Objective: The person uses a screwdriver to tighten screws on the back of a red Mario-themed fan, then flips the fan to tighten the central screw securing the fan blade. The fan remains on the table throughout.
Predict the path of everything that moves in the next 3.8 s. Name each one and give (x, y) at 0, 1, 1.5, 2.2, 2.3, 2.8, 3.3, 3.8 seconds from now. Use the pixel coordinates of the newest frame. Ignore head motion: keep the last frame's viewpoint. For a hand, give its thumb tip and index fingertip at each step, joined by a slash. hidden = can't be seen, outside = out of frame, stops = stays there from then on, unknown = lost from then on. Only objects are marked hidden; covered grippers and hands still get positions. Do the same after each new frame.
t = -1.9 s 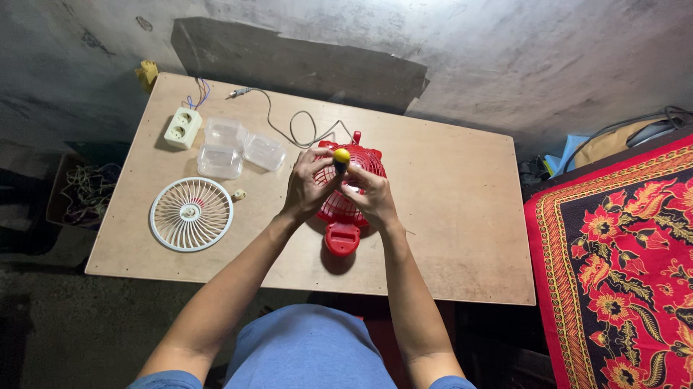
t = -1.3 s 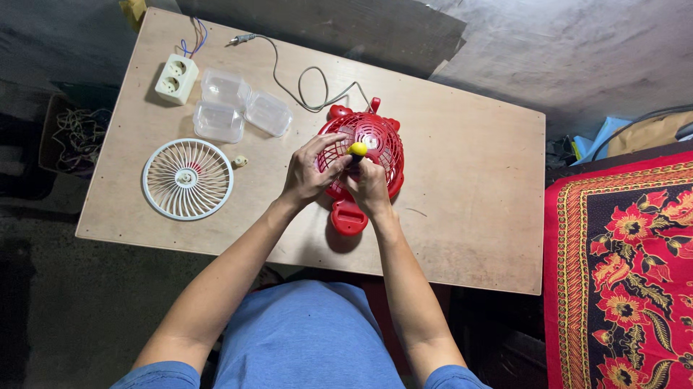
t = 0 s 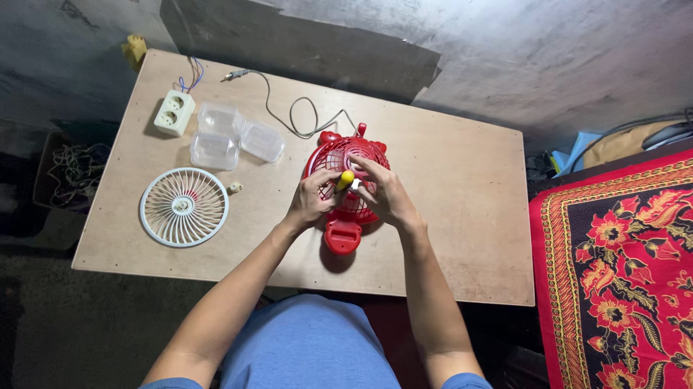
left hand: (343, 194)/(342, 172) (339, 195)/(337, 180) (345, 193)/(335, 182) (349, 198)/(333, 177) (345, 192)/(333, 184) (344, 196)/(331, 166) (337, 192)/(338, 181) (344, 189)/(334, 179)
right hand: (359, 190)/(352, 155) (340, 188)/(332, 176) (331, 183)/(355, 181) (331, 184)/(353, 178) (331, 186)/(356, 180) (335, 186)/(343, 171) (334, 189)/(328, 163) (329, 182)/(354, 179)

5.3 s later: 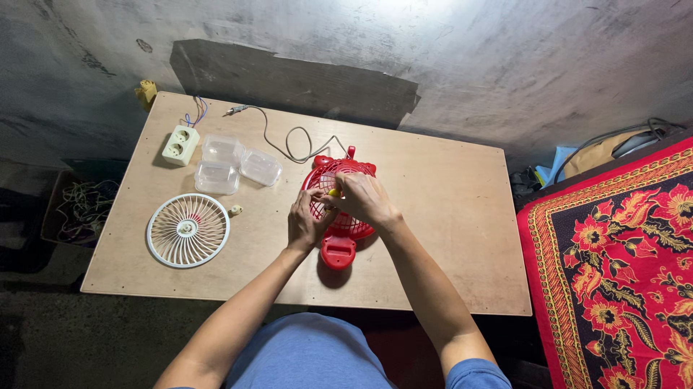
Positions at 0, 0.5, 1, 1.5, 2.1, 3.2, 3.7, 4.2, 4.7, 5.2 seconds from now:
right hand: (323, 201)/(341, 190) (334, 198)/(331, 186) (334, 204)/(322, 179) (323, 198)/(342, 188) (331, 200)/(337, 190) (326, 204)/(325, 176) (326, 201)/(342, 191) (334, 201)/(334, 191) (331, 204)/(327, 175) (334, 195)/(342, 187)

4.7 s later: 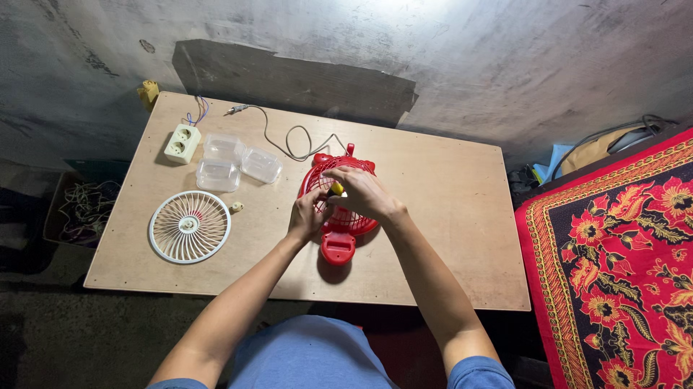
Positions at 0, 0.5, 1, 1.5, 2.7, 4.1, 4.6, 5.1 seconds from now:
left hand: (334, 204)/(331, 196) (342, 207)/(324, 182) (334, 206)/(333, 188) (337, 204)/(333, 186) (343, 207)/(323, 182) (331, 208)/(330, 187) (332, 205)/(329, 198) (337, 205)/(321, 185)
right hand: (331, 202)/(327, 173) (333, 193)/(342, 185) (331, 193)/(328, 179) (339, 200)/(328, 171) (327, 193)/(337, 184) (327, 196)/(325, 185) (329, 201)/(325, 171) (323, 191)/(338, 179)

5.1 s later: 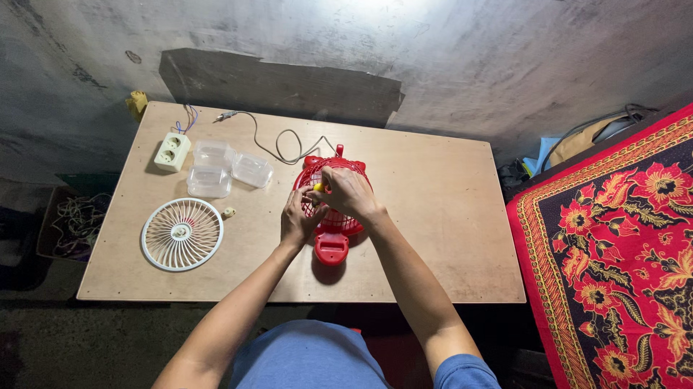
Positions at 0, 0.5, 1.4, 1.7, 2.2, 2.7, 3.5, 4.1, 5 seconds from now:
right hand: (313, 193)/(328, 181) (321, 199)/(317, 187) (316, 198)/(331, 188) (310, 194)/(319, 175) (316, 195)/(329, 187) (325, 205)/(315, 179) (321, 202)/(316, 174) (318, 196)/(332, 185) (314, 195)/(314, 168)

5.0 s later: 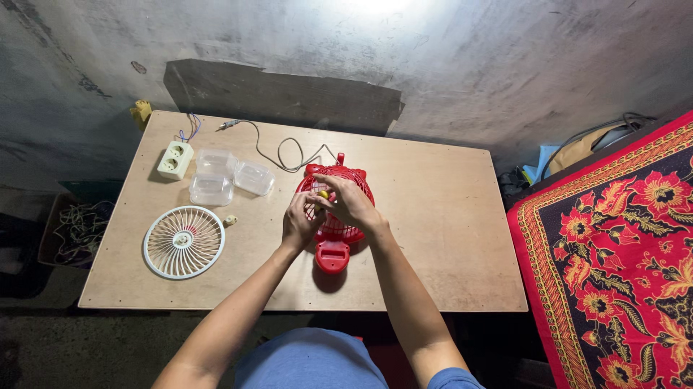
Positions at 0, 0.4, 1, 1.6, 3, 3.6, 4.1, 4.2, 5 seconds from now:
right hand: (315, 201)/(315, 174) (317, 202)/(318, 193) (322, 210)/(315, 192) (316, 203)/(313, 179) (317, 203)/(330, 192) (318, 204)/(327, 195) (316, 208)/(312, 188) (318, 205)/(315, 190) (318, 203)/(321, 194)

